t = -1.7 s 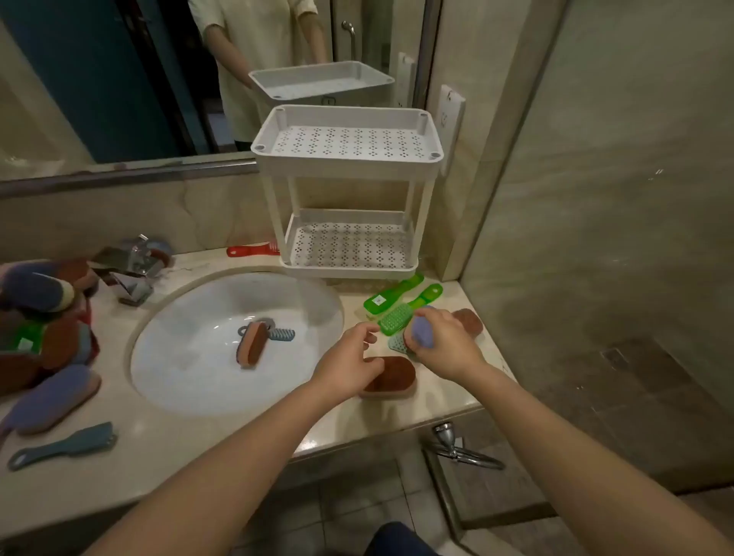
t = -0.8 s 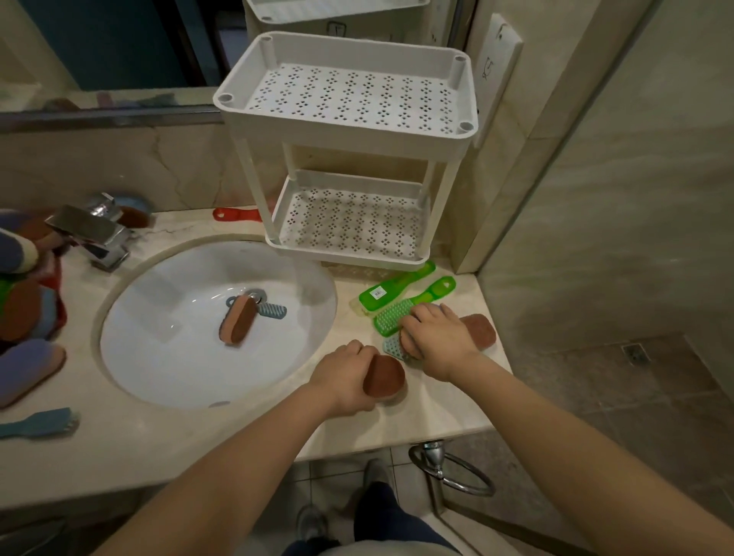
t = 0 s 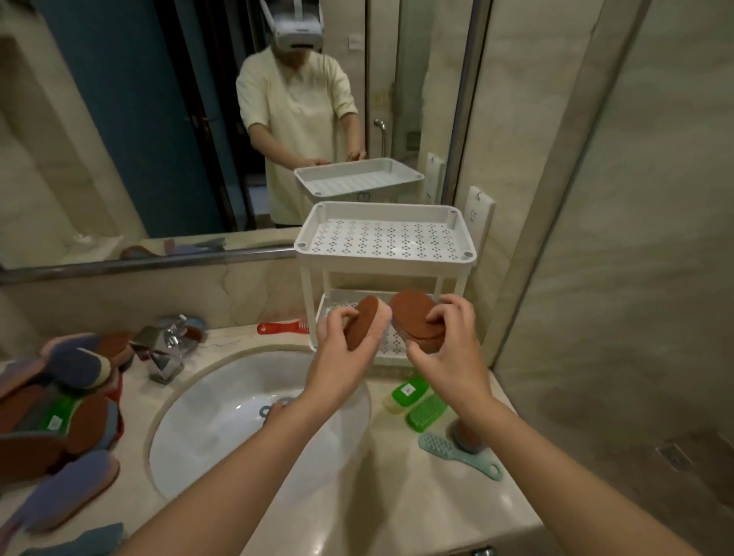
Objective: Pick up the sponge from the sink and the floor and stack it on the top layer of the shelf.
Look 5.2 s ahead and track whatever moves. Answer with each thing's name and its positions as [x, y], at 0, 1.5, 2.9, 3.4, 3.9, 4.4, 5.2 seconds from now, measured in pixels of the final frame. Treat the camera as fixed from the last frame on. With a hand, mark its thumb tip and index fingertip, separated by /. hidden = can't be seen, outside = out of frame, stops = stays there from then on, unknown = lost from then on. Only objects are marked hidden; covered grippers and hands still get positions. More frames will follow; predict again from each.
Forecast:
pink oval sponge with brown top: [368, 323] [420, 221] [407, 214] stops
pink oval sponge with brown and purple faces: [417, 318] [445, 210] [435, 209] [440, 214] stops
blue oval sponge with brown top: [467, 436] [467, 436] [467, 436] [467, 436] [479, 420] [480, 422] [368, 406]
left hand: [383, 324]/[363, 312] [435, 233]/[415, 217] [419, 229]/[409, 206] [445, 302]/[456, 287] [460, 415]/[461, 396] [467, 421]/[464, 402] [355, 394]/[357, 389]
right hand: [408, 344]/[428, 321] [439, 222]/[449, 212] [447, 216]/[437, 203] [476, 308]/[466, 289] [492, 423]/[484, 398] [489, 425]/[508, 411] [376, 393]/[374, 401]

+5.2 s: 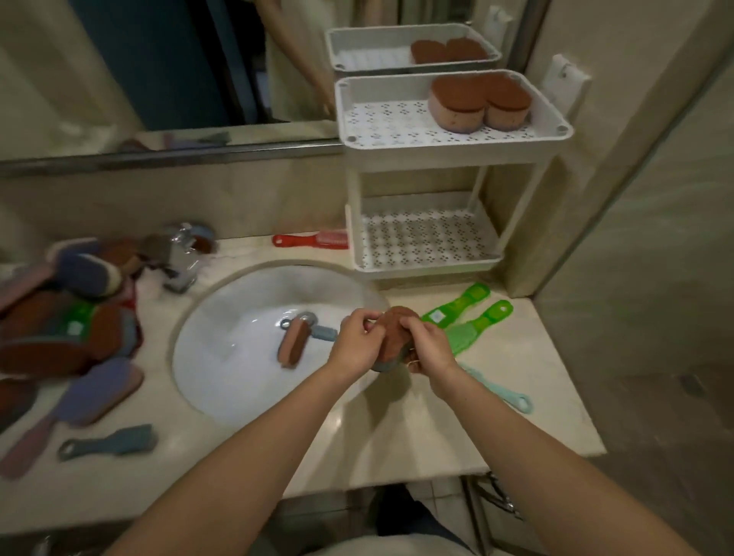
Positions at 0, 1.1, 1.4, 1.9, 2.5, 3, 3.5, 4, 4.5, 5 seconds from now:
blue oval sponge with brown top: [393, 336] [252, 345] [249, 351] [251, 347] [241, 308] [238, 260] [291, 138] [369, 85] [374, 109] [372, 100]
orange oval sponge with brown and dark faces: [294, 342] [280, 334] [291, 340] [284, 340] [277, 316] [279, 269] [340, 119] [423, 85] [420, 102] [414, 103]
left hand: [379, 322]/[381, 316] [253, 348]/[230, 339] [251, 350]/[228, 346] [255, 346]/[235, 345] [231, 309]/[221, 312] [226, 274]/[208, 260] [282, 152]/[254, 100] [397, 98]/[367, 67] [404, 119]/[376, 91] [388, 111]/[387, 100]
right hand: [403, 322]/[400, 330] [283, 324]/[280, 334] [270, 334]/[299, 338] [278, 339]/[287, 342] [273, 303]/[268, 313] [268, 266]/[266, 243] [326, 125]/[333, 90] [413, 79]/[430, 71] [410, 117]/[417, 93] [433, 116]/[421, 100]

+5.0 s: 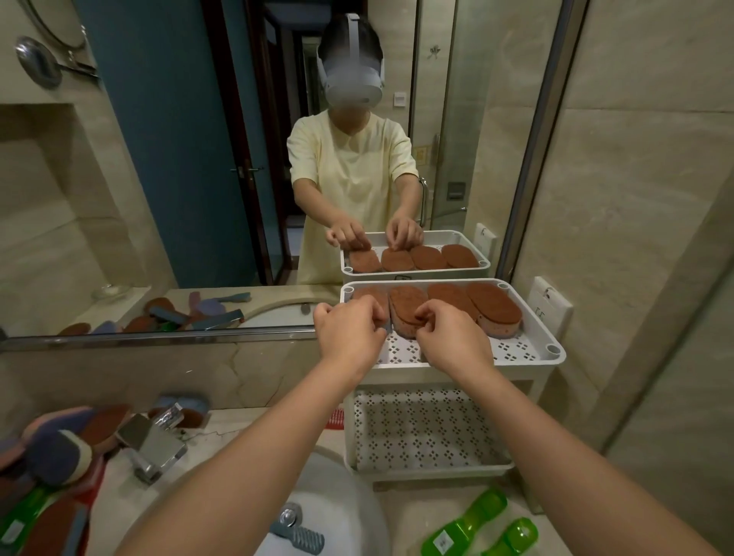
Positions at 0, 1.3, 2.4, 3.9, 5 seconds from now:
pink oval sponge with purple and brown faces: outside outside outside [133, 455] [374, 313]
blue oval sponge with brown and dark faces: [55, 528] [55, 528] [45, 541] [182, 422] [424, 286]
left hand: [382, 322]/[382, 314] [107, 474]/[109, 465] outside [130, 438]/[128, 443] [405, 310]/[382, 291]
right hand: [425, 326]/[414, 311] [154, 451]/[134, 446] outside/[74, 528] [185, 422]/[202, 402] [433, 285]/[401, 283]

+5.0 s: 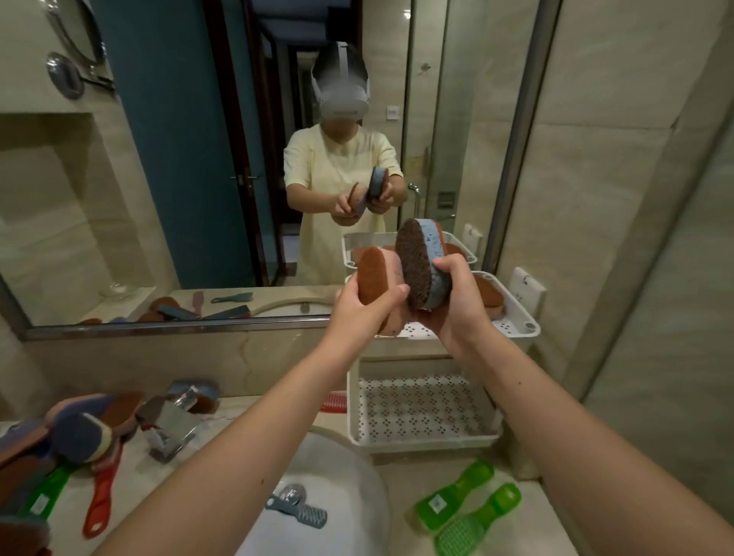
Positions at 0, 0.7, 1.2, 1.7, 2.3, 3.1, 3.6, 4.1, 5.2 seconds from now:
pink oval sponge with purple and brown faces: [381, 289] [413, 308] [410, 319] [404, 321] stops
blue oval sponge with brown and dark faces: [422, 264] [460, 305] [458, 317] [467, 318] [477, 321] stops
gray-blue oval sponge with brown top: outside outside outside outside outside outside outside outside [174, 329]
gray-blue oval sponge with brown top: outside outside outside outside outside outside outside outside [216, 322]
left hand: [406, 285]/[386, 273] [407, 318]/[421, 283] [417, 320]/[421, 301] [413, 315]/[413, 300] [224, 367]/[242, 349] outside outside outside [184, 315]/[162, 314]
right hand: [429, 265]/[403, 264] [477, 322]/[457, 286] [472, 320]/[451, 303] [453, 315]/[446, 291] [269, 370]/[256, 336] outside outside outside [236, 318]/[242, 290]

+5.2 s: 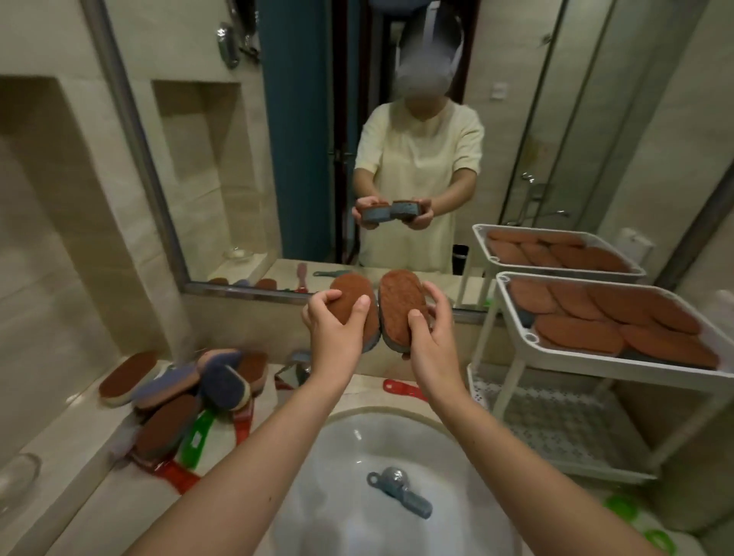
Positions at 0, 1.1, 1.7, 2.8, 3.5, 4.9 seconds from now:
gray-blue oval sponge with brown top: [353, 310] [560, 275] [544, 281] stops
gray-blue oval sponge with brown top: [403, 310] [607, 280] [585, 288] [595, 288] stops
blue-sided oval sponge with brown top: [167, 426] [167, 426] [167, 426] [167, 426] [167, 426] [177, 399]
left hand: [363, 296]/[339, 292] [570, 299]/[563, 260] [547, 298]/[542, 267] [489, 329]/[481, 312] [242, 405]/[241, 387] [185, 408]/[170, 397]
right hand: [416, 307]/[422, 279] [599, 291]/[609, 262] [583, 297]/[595, 274] [542, 335]/[535, 301] [284, 397]/[281, 355] [216, 395]/[234, 387]

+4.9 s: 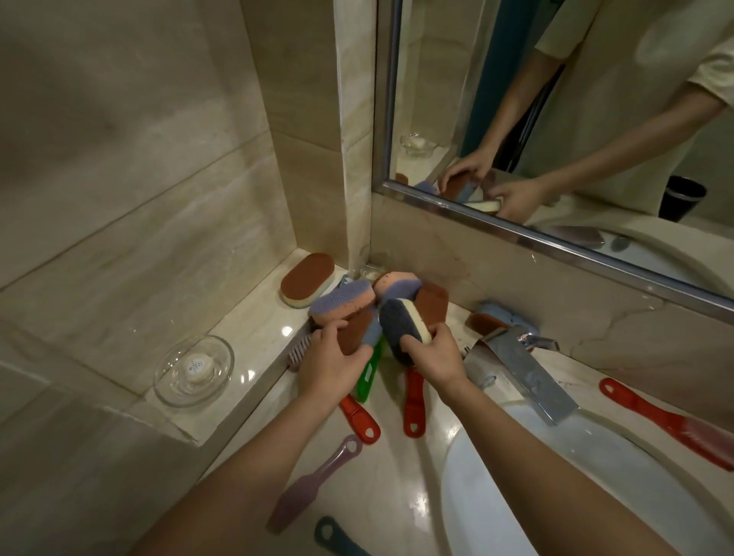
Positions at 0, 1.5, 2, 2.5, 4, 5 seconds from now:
yellow oval sponge with navy and brown faces: [404, 328] outside hidden hidden hidden hidden
left hand: [367, 345]/[348, 322] outside unknown
right hand: [400, 338]/[418, 334] outside unknown

